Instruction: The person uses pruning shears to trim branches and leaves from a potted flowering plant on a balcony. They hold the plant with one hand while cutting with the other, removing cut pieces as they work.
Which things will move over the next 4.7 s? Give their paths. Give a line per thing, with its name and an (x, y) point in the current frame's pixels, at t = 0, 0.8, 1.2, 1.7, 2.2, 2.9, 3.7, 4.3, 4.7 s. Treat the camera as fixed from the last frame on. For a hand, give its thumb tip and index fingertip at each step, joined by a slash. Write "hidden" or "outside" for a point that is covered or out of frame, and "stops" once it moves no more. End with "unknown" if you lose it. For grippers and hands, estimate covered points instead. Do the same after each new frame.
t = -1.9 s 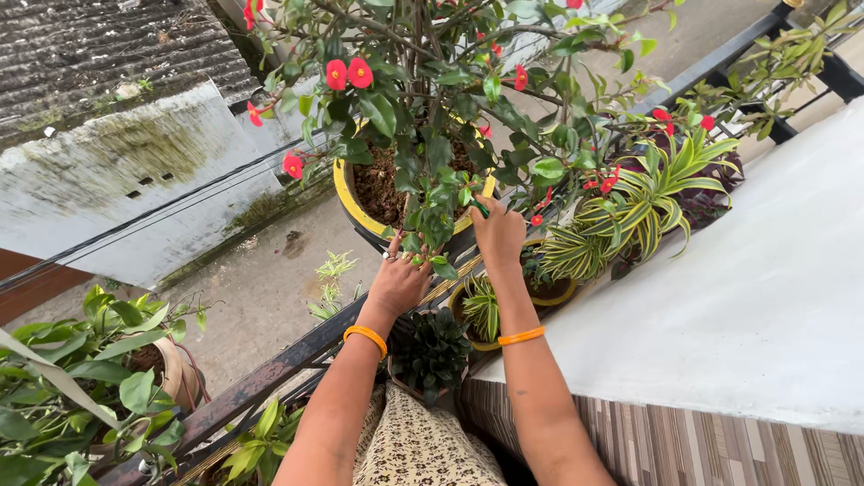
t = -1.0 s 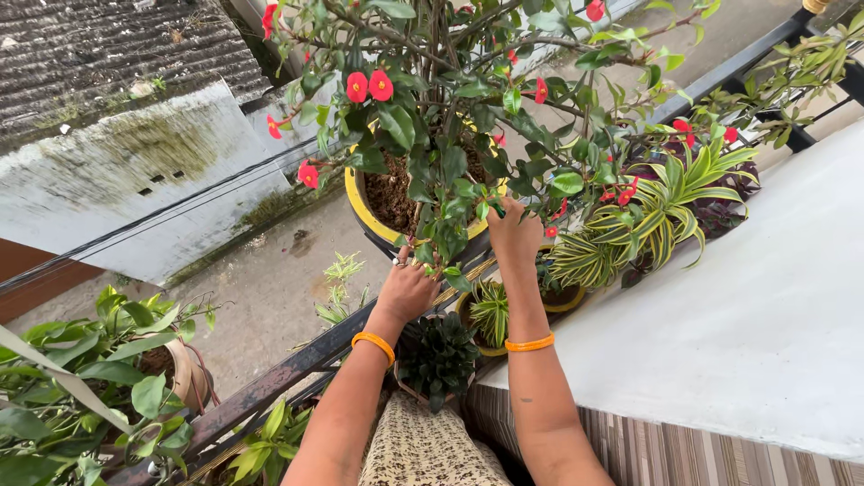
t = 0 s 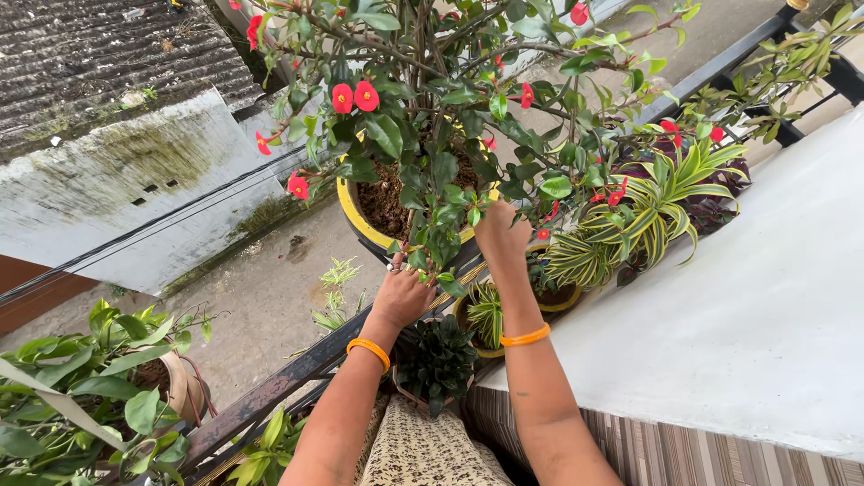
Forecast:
small green-handled metal garden tool: hidden (483, 228) (461, 223) (490, 224) hidden hidden hidden hidden hidden
right hand: (482, 217)/(492, 209) (482, 236)/(489, 225) (462, 230)/(467, 220) (488, 233)/(496, 223) (485, 210)/(496, 188) (498, 191)/(505, 190) (519, 204)/(527, 196) (507, 225)/(512, 220) (492, 210)/(493, 210)

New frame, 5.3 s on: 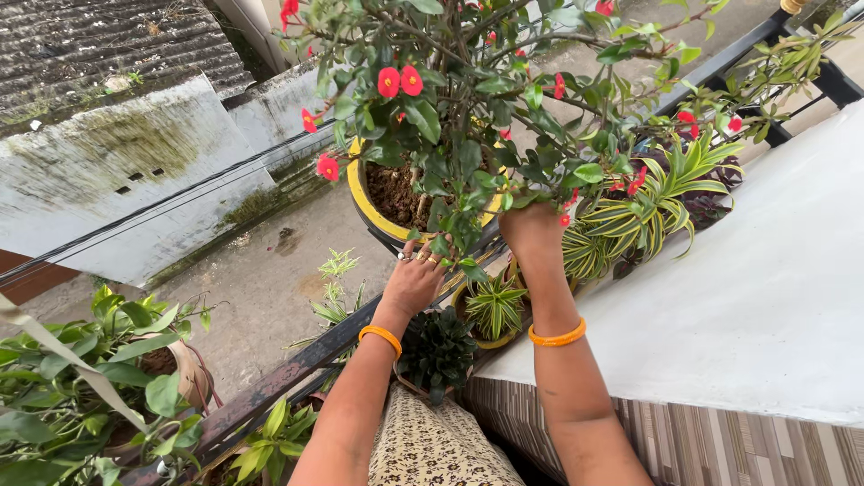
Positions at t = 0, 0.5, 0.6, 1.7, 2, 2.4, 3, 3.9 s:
small green-handled metal garden tool: hidden hidden hidden hidden hidden hidden (419, 233) (396, 224)
left hand: (442, 277)/(448, 252) (442, 276)/(450, 257) (442, 275)/(450, 254) (425, 295)/(398, 239) (421, 298)/(393, 240) (419, 297)/(390, 239) (418, 297)/(388, 237) (419, 289)/(388, 234)
right hand: (511, 206)/(515, 203) (496, 242)/(498, 221) (502, 246)/(502, 222) (504, 253)/(518, 246) (470, 230)/(480, 211) (465, 241)/(480, 233) (420, 239)/(432, 233) (397, 230)/(407, 223)

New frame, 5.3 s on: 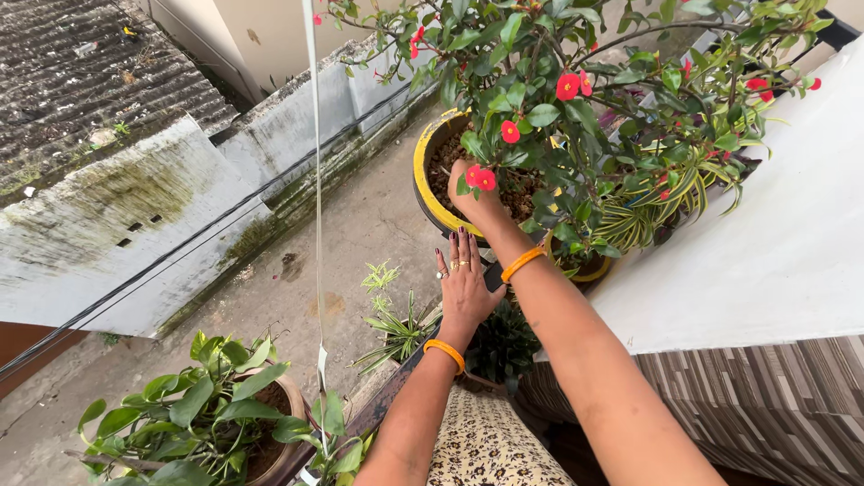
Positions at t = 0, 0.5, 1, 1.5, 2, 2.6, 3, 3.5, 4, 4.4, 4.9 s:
small green-handled metal garden tool: hidden (464, 214) (479, 213) (473, 212) (467, 217) (475, 210) (492, 234) (497, 231) (479, 223) (491, 212) (477, 219)
right hand: (460, 173)/(462, 177) (471, 224)/(474, 213) (489, 228)/(493, 217) (481, 227)/(485, 216) (475, 223)/(480, 212) (479, 221)/(484, 209) (501, 242)/(503, 230) (502, 237)/(505, 226) (485, 232)/(489, 220) (496, 224)/(501, 213) (482, 225)/(485, 215)

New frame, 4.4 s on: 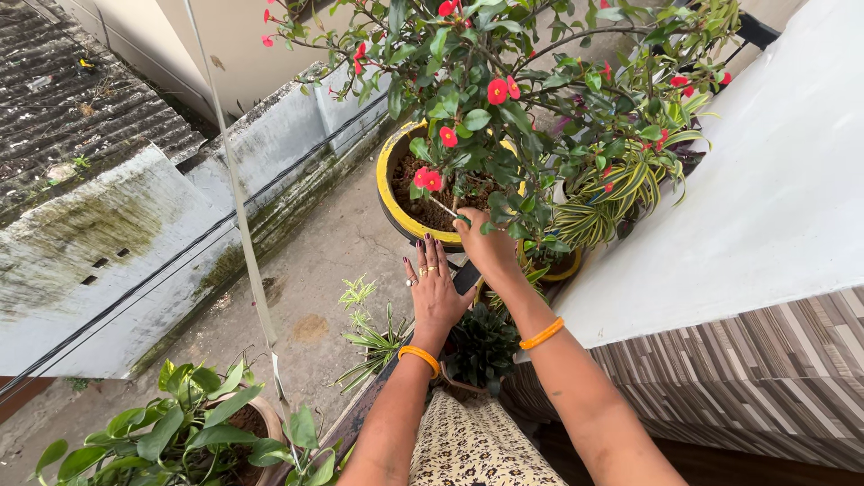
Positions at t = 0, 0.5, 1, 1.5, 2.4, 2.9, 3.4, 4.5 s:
small green-handled metal garden tool: (452, 212) (440, 220) (430, 208) (437, 216) (479, 227) (493, 237) (506, 248) (500, 247)
right hand: (457, 223)/(462, 212) (444, 225)/(448, 216) (432, 217)/(437, 209) (446, 227)/(448, 216) (509, 234)/(522, 229) (519, 240)/(525, 247) (510, 255)/(516, 244) (504, 255)/(504, 252)

